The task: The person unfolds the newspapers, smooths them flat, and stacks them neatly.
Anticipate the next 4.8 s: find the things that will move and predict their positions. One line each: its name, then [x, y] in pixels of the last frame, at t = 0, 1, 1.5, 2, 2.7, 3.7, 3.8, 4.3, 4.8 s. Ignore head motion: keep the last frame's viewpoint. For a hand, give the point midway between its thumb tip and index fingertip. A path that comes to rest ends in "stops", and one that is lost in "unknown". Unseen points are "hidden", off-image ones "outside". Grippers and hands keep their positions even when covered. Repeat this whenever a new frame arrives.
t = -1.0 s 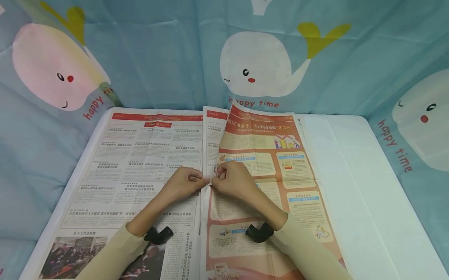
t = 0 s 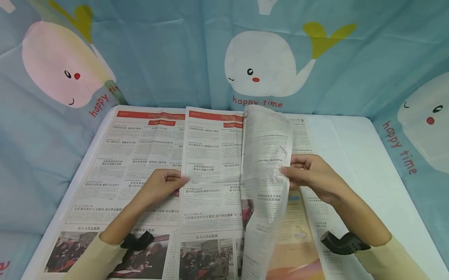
newspaper with red masthead: [242, 191] [246, 188] [253, 186] [245, 186] [249, 183] stops
left hand: [182, 182] [164, 182] [142, 180] [124, 178] [119, 179] stops
right hand: [276, 171] [318, 173] [339, 174] [344, 178] [359, 172] stops

